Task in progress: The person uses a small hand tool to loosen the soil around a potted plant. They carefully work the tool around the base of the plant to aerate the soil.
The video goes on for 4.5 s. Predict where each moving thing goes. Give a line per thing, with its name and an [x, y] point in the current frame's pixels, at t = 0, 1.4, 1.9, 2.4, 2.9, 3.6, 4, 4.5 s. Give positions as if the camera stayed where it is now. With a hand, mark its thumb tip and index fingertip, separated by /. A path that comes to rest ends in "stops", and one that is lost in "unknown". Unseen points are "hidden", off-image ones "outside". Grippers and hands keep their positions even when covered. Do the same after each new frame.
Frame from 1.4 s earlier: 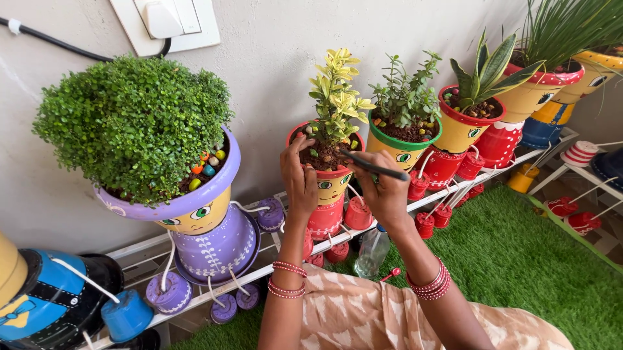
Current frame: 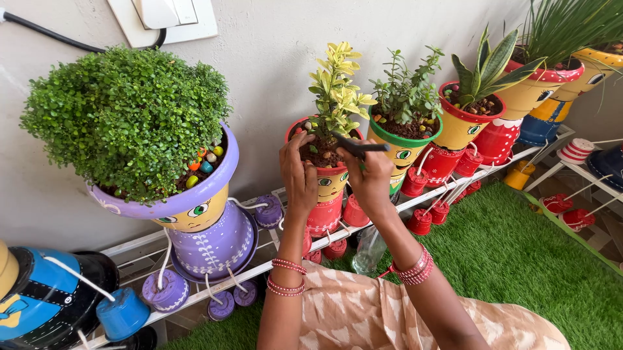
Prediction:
small black gardening tool: [354, 148] [361, 147] [344, 149] [342, 144] [335, 143] [361, 144] [359, 144] [334, 145]
left hand: [309, 161]/[304, 132] [308, 161]/[305, 133] [306, 161]/[301, 130] [308, 163]/[302, 130] [308, 164]/[302, 132] [309, 161]/[290, 130] [306, 162]/[285, 131] [308, 160]/[284, 131]
right hand: [341, 149]/[347, 142] [345, 148]/[349, 143] [335, 153]/[337, 147] [333, 147]/[334, 140] [327, 146]/[328, 137] [348, 146]/[352, 138] [345, 148]/[349, 141] [328, 147]/[327, 137]

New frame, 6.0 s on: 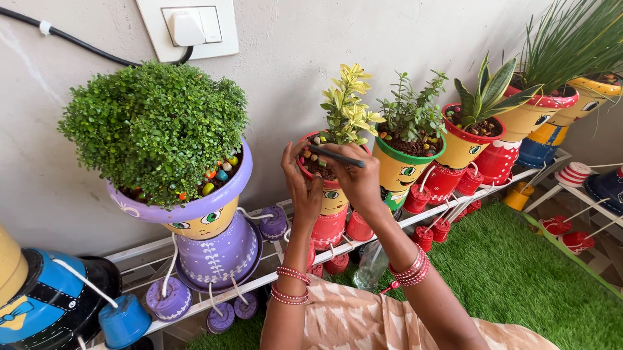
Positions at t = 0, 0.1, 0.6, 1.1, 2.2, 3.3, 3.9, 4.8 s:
small black gardening tool: [333, 155] [341, 157] [351, 156] [342, 142] [347, 148] [357, 151] [386, 162] [391, 155]
right hand: [326, 158]/[325, 145] [331, 160]/[333, 147] [340, 162]/[341, 151] [329, 150]/[332, 141] [337, 156]/[342, 149] [347, 155]/[351, 147] [372, 167]/[374, 158] [378, 161]/[379, 153]

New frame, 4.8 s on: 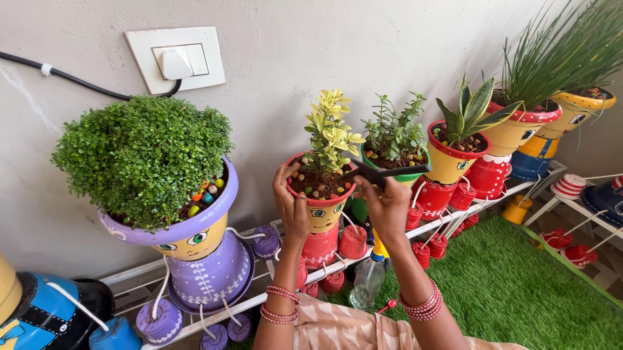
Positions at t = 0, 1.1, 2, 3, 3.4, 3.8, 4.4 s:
small black gardening tool: [371, 174] [370, 155] [374, 163] [387, 174] [367, 177] [360, 174] [314, 175]
right hand: [358, 179]/[360, 172] [359, 160]/[361, 151] [363, 166]/[364, 159] [372, 177]/[375, 170] [354, 180]/[357, 174] [347, 178]/[351, 170] [314, 179]/[315, 169]

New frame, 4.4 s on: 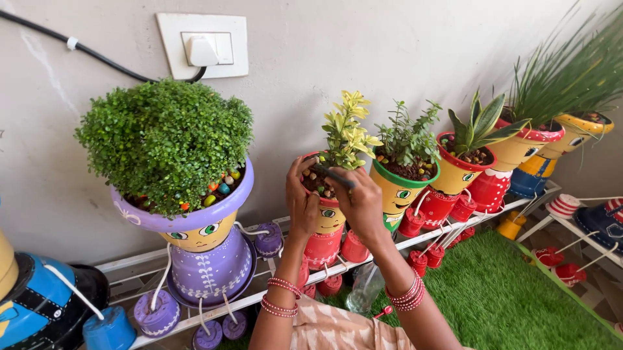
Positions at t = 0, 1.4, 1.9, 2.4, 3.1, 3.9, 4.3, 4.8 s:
small black gardening tool: [331, 175] [315, 156] [316, 154] [317, 157] [317, 154] [373, 149] [442, 139] [396, 148]
left hand: [312, 194]/[299, 158] [314, 194]/[290, 158] [314, 194]/[289, 159] [314, 191]/[298, 158] [314, 188]/[289, 158] [312, 182]/[314, 147] [311, 146]/[322, 133] [314, 150]/[322, 131]
right hand: [330, 178]/[332, 169] [310, 163]/[314, 158] [313, 163]/[315, 154] [316, 166]/[315, 155] [313, 163]/[322, 157] [362, 154]/[366, 141] [428, 137]/[432, 132] [385, 151]/[389, 143]

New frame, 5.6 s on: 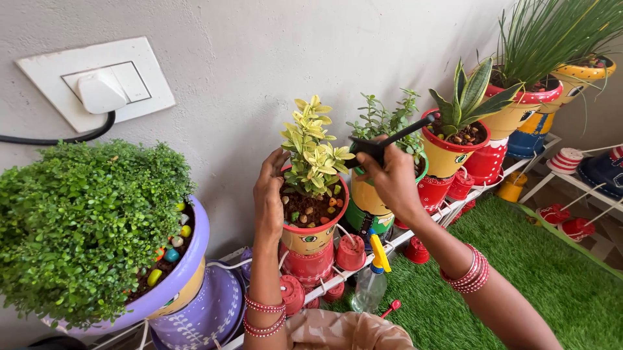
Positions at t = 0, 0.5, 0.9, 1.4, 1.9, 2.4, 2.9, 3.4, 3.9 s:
small black gardening tool: [371, 151] [374, 148] [368, 157] [370, 159] [363, 150] [368, 148] [364, 154] [360, 159] [358, 159]
right hand: [360, 154]/[362, 150] [364, 156]/[367, 152] [358, 163]/[361, 156] [359, 163]/[362, 155] [352, 159]/[354, 148] [354, 155]/[358, 152] [351, 163]/[358, 156] stops

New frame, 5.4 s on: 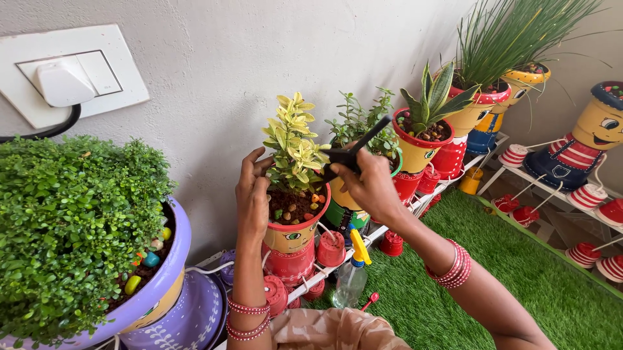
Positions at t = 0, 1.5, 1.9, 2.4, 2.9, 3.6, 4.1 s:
small black gardening tool: [346, 158] [345, 161] [352, 143] [347, 151] [349, 152] [349, 160] [353, 159]
right hand: [335, 166]/[340, 157] [337, 166]/[339, 158] [339, 149]/[344, 147] [335, 159]/[339, 152] [336, 160]/[338, 150] [338, 167]/[344, 156] [342, 166]/[346, 154]

